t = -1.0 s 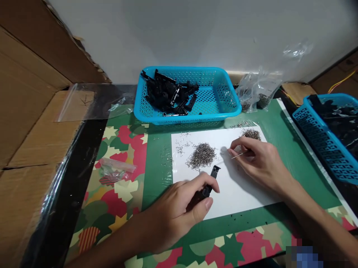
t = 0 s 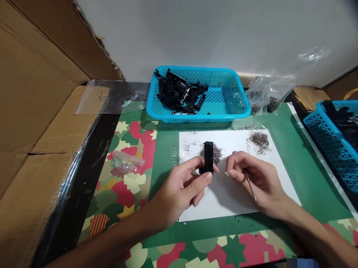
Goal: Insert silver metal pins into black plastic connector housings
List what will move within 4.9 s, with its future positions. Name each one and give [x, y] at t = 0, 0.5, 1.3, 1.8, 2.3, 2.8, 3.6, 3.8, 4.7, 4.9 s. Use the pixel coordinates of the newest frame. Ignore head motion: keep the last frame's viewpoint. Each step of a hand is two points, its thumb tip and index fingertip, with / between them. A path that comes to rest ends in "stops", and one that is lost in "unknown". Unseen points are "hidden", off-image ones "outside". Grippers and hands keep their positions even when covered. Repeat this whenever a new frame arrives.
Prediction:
black plastic connector housing: [209, 159] [202, 166] [202, 166] [203, 167] [212, 171] [215, 171] [215, 178] [217, 183] [217, 176] [220, 176]
thin metal rod tool: [251, 187] [231, 208] [238, 215] [240, 217] [248, 218] [246, 215] [248, 215] [251, 217] [246, 200] [241, 183]
tiny silver metal pin: [227, 173] [216, 187] [215, 186] [214, 185] [215, 184] hidden hidden hidden hidden hidden
left hand: [214, 174]/[213, 173] [213, 178]/[215, 178] [213, 178]/[211, 183] [212, 179]/[211, 187] [213, 177]/[223, 172] [215, 178]/[220, 189] [213, 182]/[223, 190] [218, 185]/[223, 208] [211, 183]/[211, 176] [209, 182]/[211, 178]
right hand: [228, 171]/[229, 176] [222, 179]/[219, 188] [225, 184]/[209, 175] [230, 190]/[215, 184] [226, 185]/[217, 186] [227, 183]/[215, 186] [221, 190]/[214, 190] [229, 187]/[215, 189] [228, 178]/[220, 181] [235, 179]/[222, 175]

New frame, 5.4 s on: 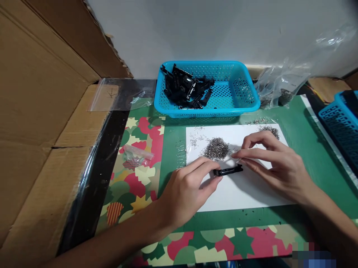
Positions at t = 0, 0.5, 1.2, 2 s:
thin metal rod tool: [237, 159] [234, 158] [235, 158] [265, 131]
left hand: [217, 177]/[221, 172] [219, 180]/[223, 175] [221, 180]/[221, 181] [213, 173]/[218, 167]
right hand: [245, 158]/[235, 158] [230, 164]/[233, 168] [228, 164]/[229, 169] [262, 140]/[256, 147]

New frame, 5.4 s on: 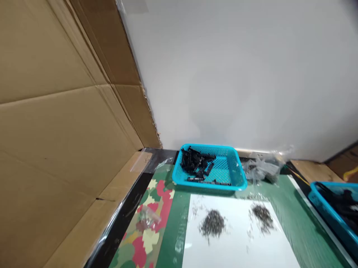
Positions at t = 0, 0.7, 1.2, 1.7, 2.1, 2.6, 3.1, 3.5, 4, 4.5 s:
black plastic connector housing: hidden hidden hidden hidden hidden [186, 167] [223, 238] [228, 264] outside [226, 265]

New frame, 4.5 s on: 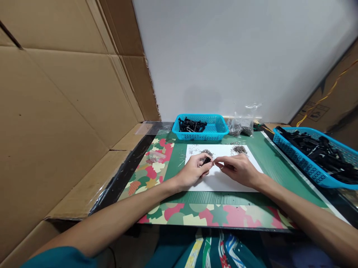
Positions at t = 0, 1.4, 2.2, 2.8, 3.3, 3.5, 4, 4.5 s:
black plastic connector housing: [206, 162] [207, 160] [216, 169] stops
left hand: [218, 162]/[213, 164] [217, 166]/[217, 159] [216, 176]/[209, 176] stops
right hand: [219, 163]/[215, 163] [220, 161]/[219, 163] [221, 162]/[224, 166] [223, 163]/[222, 166] [224, 164]/[223, 166] [224, 165]/[224, 167] [223, 164]/[223, 168] [232, 142]/[224, 157]

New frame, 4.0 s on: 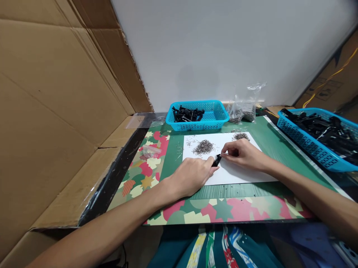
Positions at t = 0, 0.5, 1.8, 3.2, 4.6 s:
black plastic connector housing: [216, 162] [217, 162] [218, 162] [214, 160] [200, 141]
thin metal rod tool: hidden [239, 135] [227, 144] [241, 121] [216, 141]
left hand: [217, 169]/[208, 168] [217, 170]/[210, 168] [218, 170]/[209, 168] [215, 165]/[207, 169] [202, 153]/[210, 148]
right hand: [223, 155]/[223, 159] [234, 131]/[225, 147] [217, 155]/[224, 158] [231, 126]/[235, 138] [215, 145]/[216, 146]

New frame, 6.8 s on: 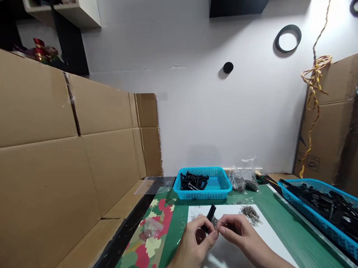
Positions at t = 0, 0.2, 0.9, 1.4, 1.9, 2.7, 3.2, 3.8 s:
black plastic connector housing: [210, 217] [209, 216] [210, 219] [211, 212] [224, 222] [228, 223] [229, 224] [230, 226]
thin metal rod tool: hidden hidden [230, 237] [243, 241] [250, 261] [249, 264] outside [251, 259]
left hand: [220, 230]/[214, 238] [219, 230]/[213, 238] [219, 236]/[218, 239] [213, 224]/[219, 218] [230, 241]/[228, 225] [232, 243]/[230, 224] [232, 243]/[232, 225] [228, 234]/[238, 244]
right hand: [218, 227]/[218, 233] [215, 227]/[217, 233] [218, 234]/[217, 236] [231, 225]/[227, 229] [238, 235]/[231, 238] [238, 243]/[228, 243] [239, 247]/[229, 246] [236, 237]/[227, 239]

